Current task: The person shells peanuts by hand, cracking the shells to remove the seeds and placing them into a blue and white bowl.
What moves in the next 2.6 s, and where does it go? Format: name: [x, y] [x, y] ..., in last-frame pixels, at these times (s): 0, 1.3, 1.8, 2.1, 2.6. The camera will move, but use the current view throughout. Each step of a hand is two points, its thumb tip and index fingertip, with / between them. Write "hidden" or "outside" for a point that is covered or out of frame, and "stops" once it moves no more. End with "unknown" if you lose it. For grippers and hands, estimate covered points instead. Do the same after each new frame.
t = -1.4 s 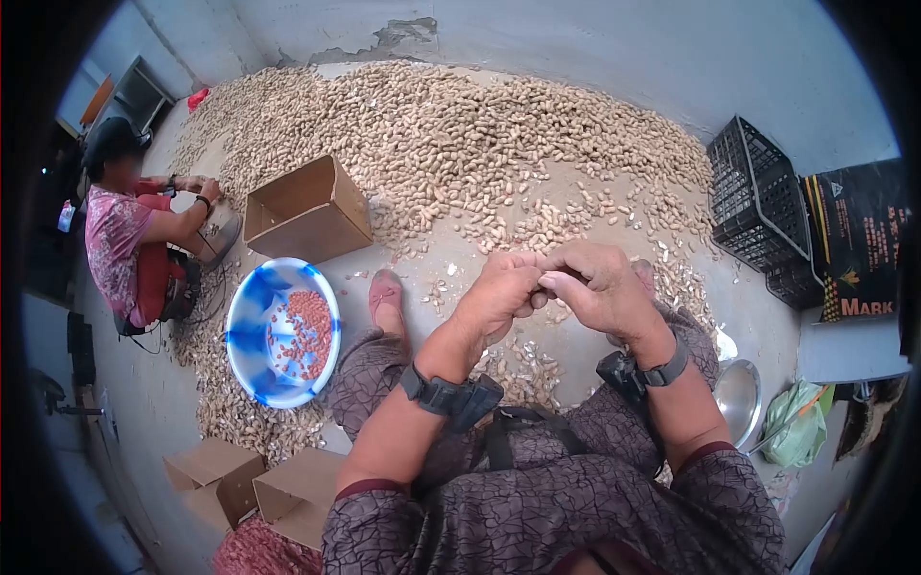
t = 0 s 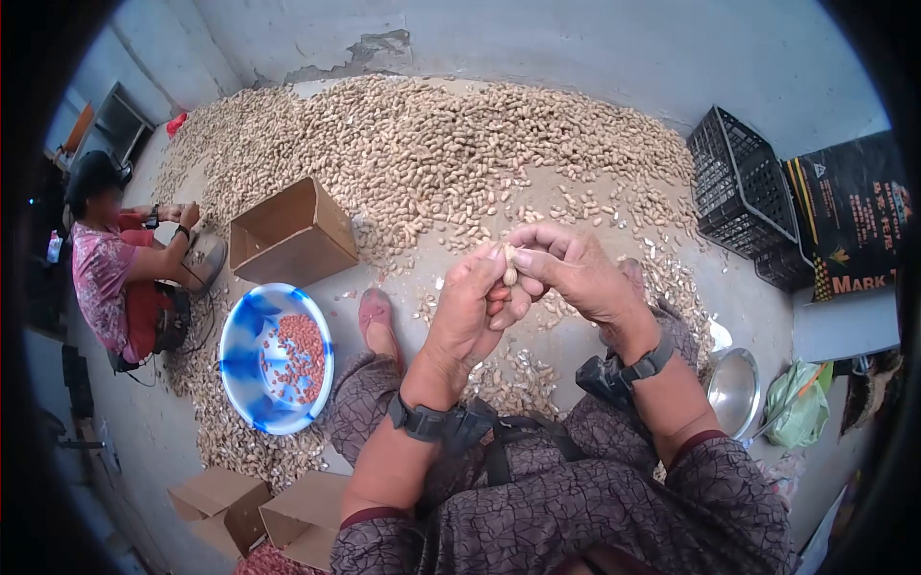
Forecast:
tan peanut pod: [509, 267] hidden [520, 257] [519, 236] [532, 231]
left hand: [500, 247]/[526, 251] [512, 242]/[550, 255] [506, 242]/[553, 251] [507, 235]/[538, 230] [521, 235]/[535, 221]
right hand: [520, 255]/[509, 253] [528, 251]/[507, 256] [525, 250]/[513, 268] [524, 236]/[511, 254] [540, 228]/[531, 242]

